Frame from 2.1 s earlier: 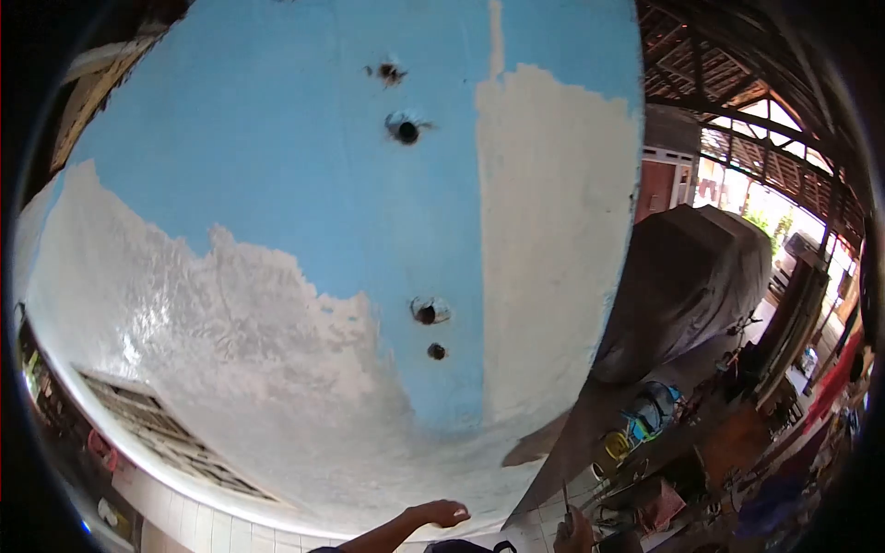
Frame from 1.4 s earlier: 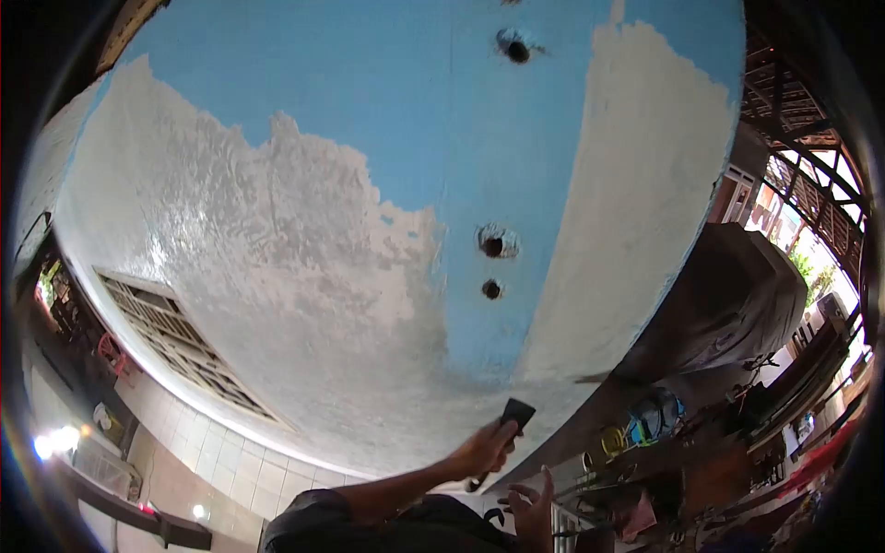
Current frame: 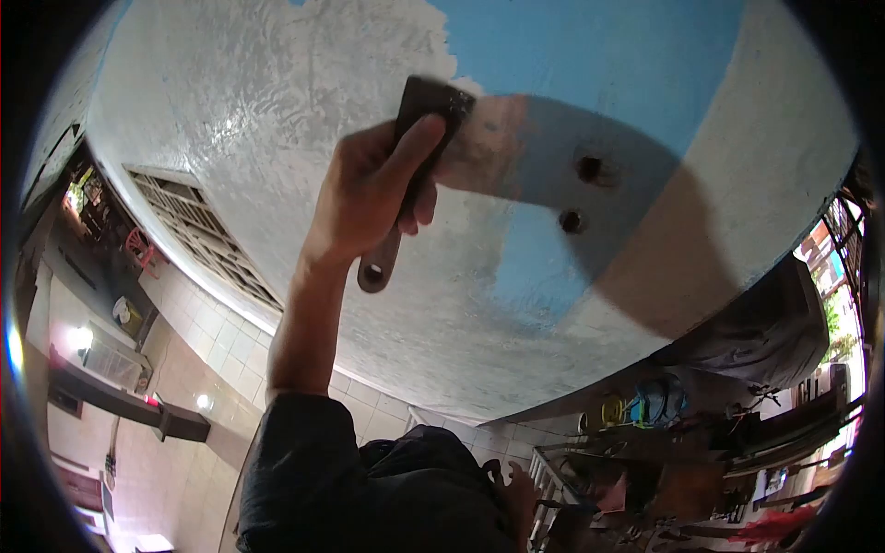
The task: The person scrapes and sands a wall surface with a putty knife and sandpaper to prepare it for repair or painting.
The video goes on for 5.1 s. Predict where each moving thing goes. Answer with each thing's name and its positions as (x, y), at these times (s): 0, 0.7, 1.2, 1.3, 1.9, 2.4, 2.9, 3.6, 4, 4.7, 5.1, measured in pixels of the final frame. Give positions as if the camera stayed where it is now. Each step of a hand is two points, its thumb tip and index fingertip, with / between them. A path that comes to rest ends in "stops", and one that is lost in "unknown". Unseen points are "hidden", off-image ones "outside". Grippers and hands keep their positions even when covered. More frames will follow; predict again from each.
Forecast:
metal putty knife: (412, 159) (414, 162) (439, 128) (436, 166) (448, 183) (460, 173) (476, 147) (483, 194) (479, 216) (492, 192) (494, 178)
left hand: (428, 127)/(433, 178) (429, 116)/(435, 169) (455, 81)/(464, 137) (451, 106)/(461, 161) (463, 121)/(472, 178) (477, 120)/(488, 180) (501, 95)/(507, 160) (503, 159)/(504, 218) (507, 156)/(510, 210) (526, 128)/(525, 185) (518, 129)/(523, 186)

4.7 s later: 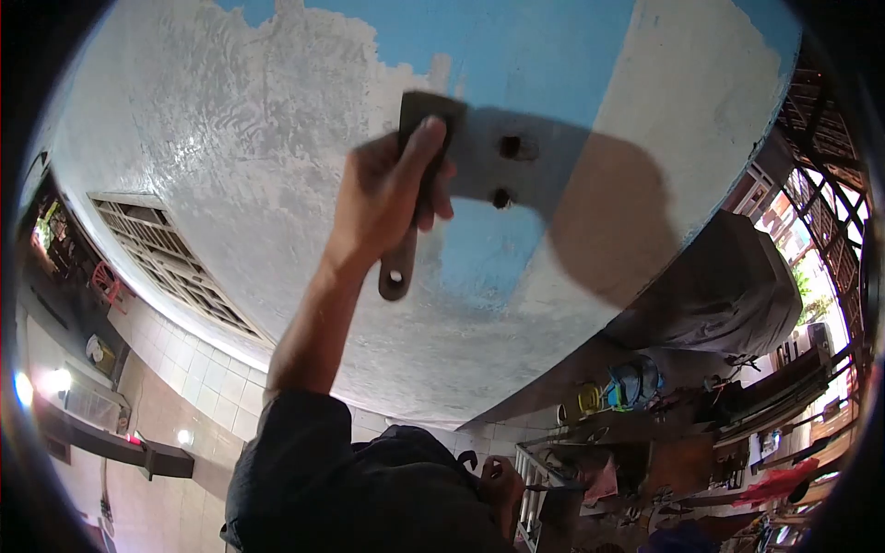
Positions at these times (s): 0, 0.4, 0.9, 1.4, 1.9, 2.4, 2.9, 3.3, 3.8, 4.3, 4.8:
metal putty knife: (419, 173) (421, 161) (416, 167) (419, 137) (414, 176) (414, 138) (406, 246) (409, 254) (419, 220) (420, 268) (421, 253)
left hand: (442, 114)/(449, 165) (436, 117)/(448, 167) (433, 115)/(443, 163) (437, 87)/(447, 143) (433, 111)/(442, 163) (432, 95)/(442, 143) (422, 203)/(427, 244) (424, 212)/(433, 250) (426, 189)/(439, 227) (425, 234)/(444, 257) (421, 228)/(441, 255)
right hand: (490, 461)/(492, 461) (491, 461)/(492, 462) (488, 461)/(492, 461) (489, 460)/(492, 462) (488, 460)/(491, 461) (490, 460)/(492, 461) (488, 461)/(490, 461) (489, 460)/(491, 459) (482, 457)/(487, 452) (405, 330)/(407, 317) (426, 285)/(408, 295)

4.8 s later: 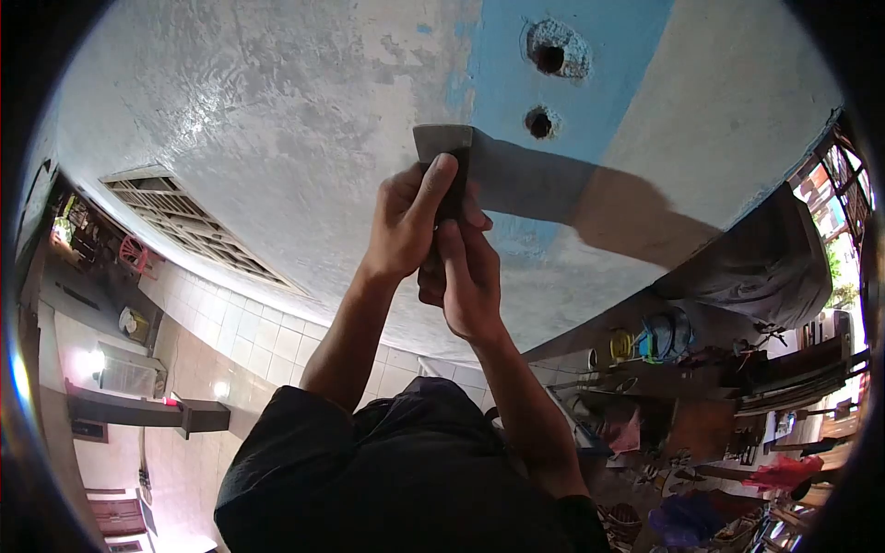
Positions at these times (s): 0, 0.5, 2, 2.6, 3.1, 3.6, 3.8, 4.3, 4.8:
metal putty knife: (442, 194) (438, 196) (444, 120) (447, 108) (470, 181) (518, 241) (558, 254) (566, 356) (589, 473)
left hand: (441, 164)/(468, 195) (440, 154)/(466, 189) (453, 60)/(487, 113) (449, 57)/(485, 115) (471, 124)/(503, 170) (529, 207)/(536, 238) (507, 216)/(510, 217) (494, 369)/(505, 349) (541, 386)/(547, 376)
right hand: (450, 232)/(429, 244) (448, 228)/(423, 240) (471, 162)/(437, 175) (473, 158)/(443, 176) (486, 217)/(461, 230) (524, 275)/(501, 280) (554, 286)/(538, 271) (545, 371)/(542, 371) (573, 469)/(589, 481)

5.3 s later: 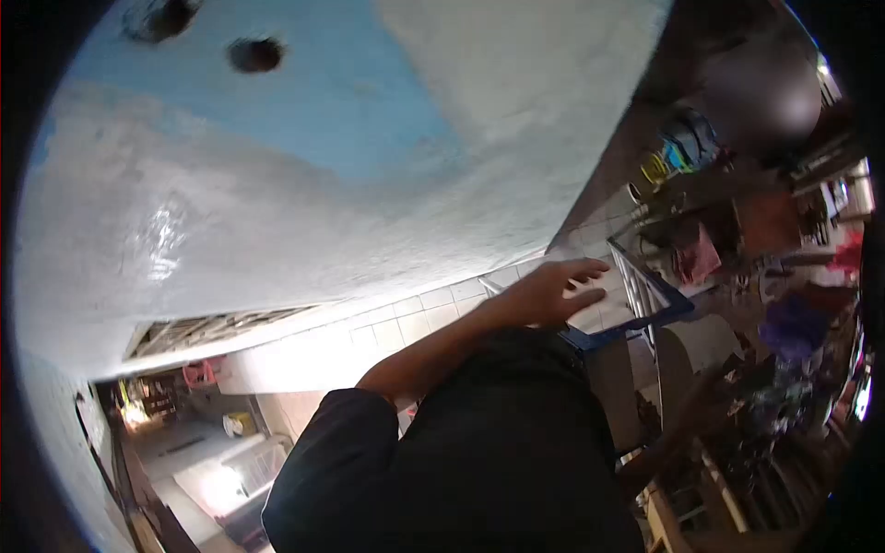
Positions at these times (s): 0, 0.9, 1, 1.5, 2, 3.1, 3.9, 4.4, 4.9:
metal putty knife: (634, 316) (512, 241) (491, 246) (376, 259) (231, 282) (210, 262) stops
folded sandpaper sheet: (696, 354) (557, 265) (542, 255) (535, 252) (483, 101) (466, 82) (471, 83) (472, 114) (470, 60)
left hand: (602, 295)/(601, 265) (528, 249)/(532, 256) (509, 238)/(511, 246) (543, 306)/(538, 259) (296, 217)/(213, 236) (269, 196)/(189, 236) stops
right hand: (709, 363)/(723, 368) (577, 270)/(556, 264) (588, 276)/(575, 259) (572, 218)/(534, 200) (450, 144)/(431, 96) (426, 124)/(412, 75) (450, 126)/(414, 88) (444, 137)/(417, 105) (437, 119)/(410, 79)

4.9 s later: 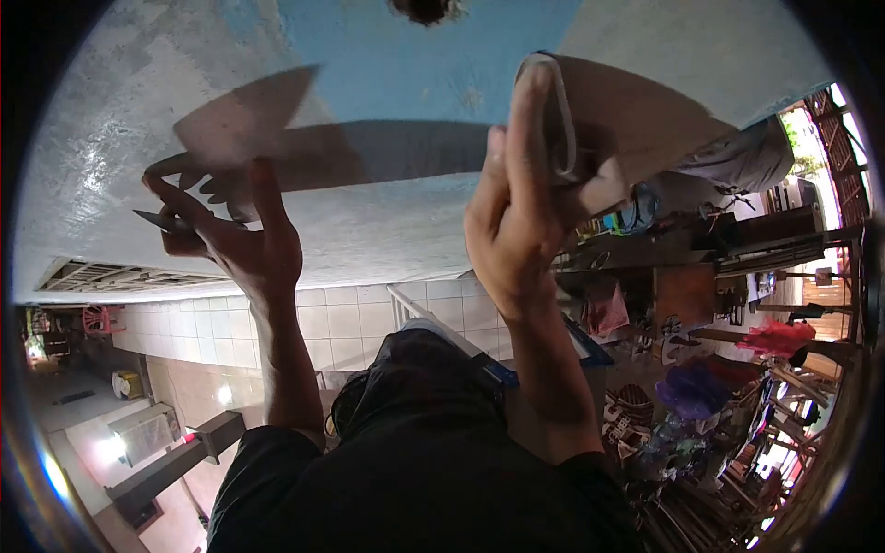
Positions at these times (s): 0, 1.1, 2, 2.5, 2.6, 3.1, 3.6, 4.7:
metal putty knife: (170, 224) (173, 224) (173, 223) (174, 223) (173, 221) (350, 241) (436, 277) (375, 172)
folded sandpaper sheet: (556, 119) (517, 163) (509, 150) (538, 138) (525, 158) (453, 266) (503, 272) (541, 332)
left hand: (269, 163)/(155, 180) (270, 162)/(156, 180) (270, 162)/(154, 181) (271, 164)/(155, 182) (271, 164)/(154, 180) (426, 299)/(397, 235) (474, 291)/(480, 255) (411, 136)/(413, 134)
right hand: (490, 154)/(496, 108) (478, 173)/(469, 131) (468, 162)/(460, 119) (490, 158)/(484, 108) (487, 161)/(479, 114) (448, 279)/(445, 261) (460, 329)/(541, 249) (552, 316)/(555, 299)

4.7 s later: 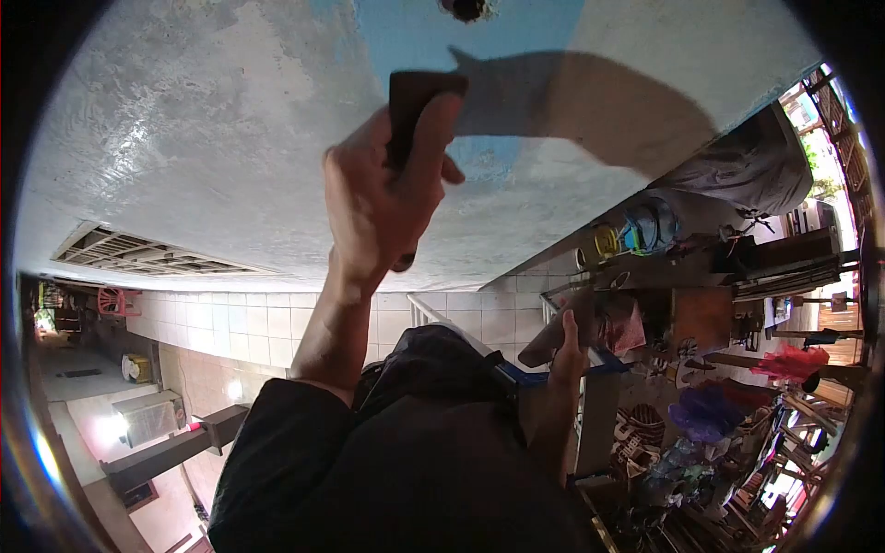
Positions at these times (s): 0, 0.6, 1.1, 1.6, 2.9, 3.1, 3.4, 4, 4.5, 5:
metal putty knife: (418, 145) (413, 147) (427, 119) (380, 163) (491, 139) (471, 163) (444, 162) (387, 177) (384, 156) (332, 146)
folded sandpaper sheet: (559, 332) (544, 328) (542, 332) (542, 344) (541, 342) (541, 343) (540, 344) (545, 346) (572, 274) (543, 152)
left hand: (451, 115)/(451, 117) (446, 114)/(448, 113) (457, 96)/(459, 88) (416, 121)/(418, 116) (534, 111)/(520, 122) (519, 122)/(508, 137) (483, 127)/(481, 125) (406, 128)/(415, 156) (402, 110)/(411, 139) (343, 103)/(356, 133)
right hand: (570, 316)/(573, 301) (556, 307)/(558, 299) (552, 309)/(550, 307) (551, 321)/(546, 321) (551, 322)/(557, 317) (552, 322)/(557, 318) (546, 324)/(561, 316) (551, 318)/(558, 311) (551, 276)/(567, 247) (508, 144)/(519, 105)

